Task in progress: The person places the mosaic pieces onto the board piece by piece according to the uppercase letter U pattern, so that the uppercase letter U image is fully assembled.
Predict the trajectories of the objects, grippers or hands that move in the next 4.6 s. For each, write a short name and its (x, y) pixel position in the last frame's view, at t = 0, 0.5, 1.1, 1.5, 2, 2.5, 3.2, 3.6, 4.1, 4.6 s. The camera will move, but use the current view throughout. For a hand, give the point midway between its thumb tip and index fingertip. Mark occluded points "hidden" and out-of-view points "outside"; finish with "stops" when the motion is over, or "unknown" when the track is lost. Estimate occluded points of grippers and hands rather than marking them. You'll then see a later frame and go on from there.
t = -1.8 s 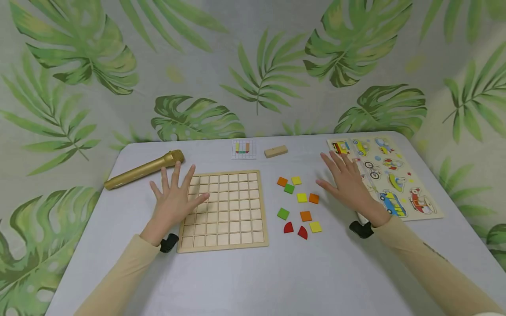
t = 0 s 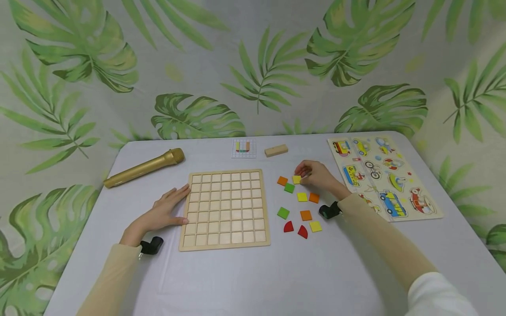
yellow square tile: (296, 180) (297, 178) (268, 177) (243, 183) (218, 187) (209, 186) stops
right hand: (301, 176) (301, 175) (272, 173) (247, 178) (222, 183) (215, 182) (212, 182) (214, 180) (256, 171) (298, 173)

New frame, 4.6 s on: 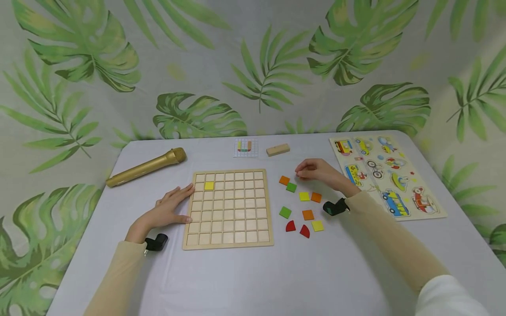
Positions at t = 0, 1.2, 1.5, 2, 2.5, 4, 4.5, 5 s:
yellow square tile: (304, 197) (304, 197) (304, 196) (296, 192) (266, 189) (208, 195) stops
right hand: (299, 173) (307, 194) (306, 193) (298, 188) (268, 185) (212, 190) (214, 190) (238, 181)

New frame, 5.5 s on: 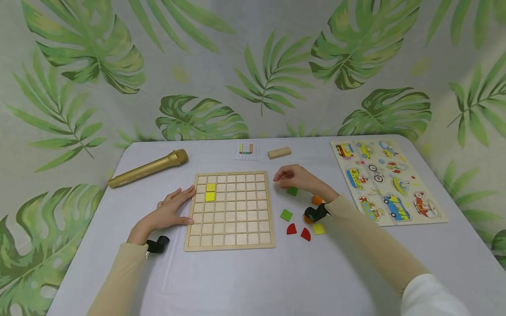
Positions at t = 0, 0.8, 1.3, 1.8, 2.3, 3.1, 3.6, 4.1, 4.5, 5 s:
yellow square tile: (319, 229) (319, 229) (319, 229) (319, 229) (303, 215) (239, 203) (210, 204) stops
right hand: (279, 182) (314, 206) (319, 223) (321, 226) (304, 211) (242, 198) (214, 199) (213, 203) (215, 201) (244, 193)

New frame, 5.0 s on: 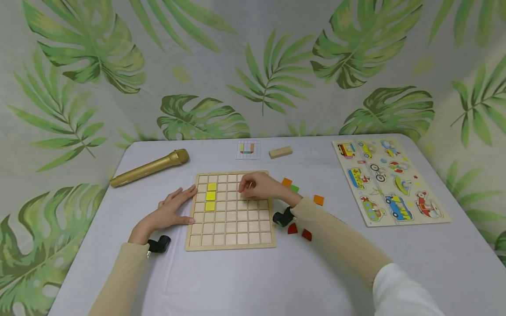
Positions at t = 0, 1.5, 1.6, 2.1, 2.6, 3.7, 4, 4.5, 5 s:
red quarter-circle tile: (293, 229) (292, 230) (292, 230) (287, 225) (270, 215) (212, 214) stops
right hand: (245, 193) (294, 229) (294, 229) (290, 223) (272, 213) (216, 210) (212, 212) (212, 213) (227, 203)

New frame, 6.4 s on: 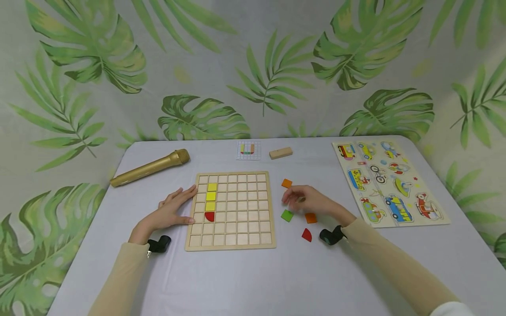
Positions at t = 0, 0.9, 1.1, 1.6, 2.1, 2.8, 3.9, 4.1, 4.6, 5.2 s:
green square tile: (287, 215) (287, 215) (284, 213) (264, 211) (233, 213) (219, 217) stops
right hand: (290, 204) (290, 212) (287, 209) (267, 207) (237, 208) (223, 212) (267, 193) (280, 189) (298, 185) (296, 189)

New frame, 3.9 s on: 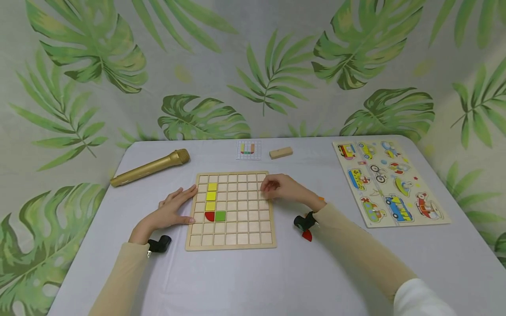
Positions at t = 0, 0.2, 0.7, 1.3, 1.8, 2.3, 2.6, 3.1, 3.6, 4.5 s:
green square tile: (294, 189) (294, 189) (294, 189) (293, 189) (294, 190) (289, 191) (273, 195) (245, 206) (231, 215) (231, 215)
right hand: (267, 193) (280, 189) (298, 185) (297, 189) (297, 189) (292, 188) (276, 192) (248, 202) (234, 211) (238, 208)

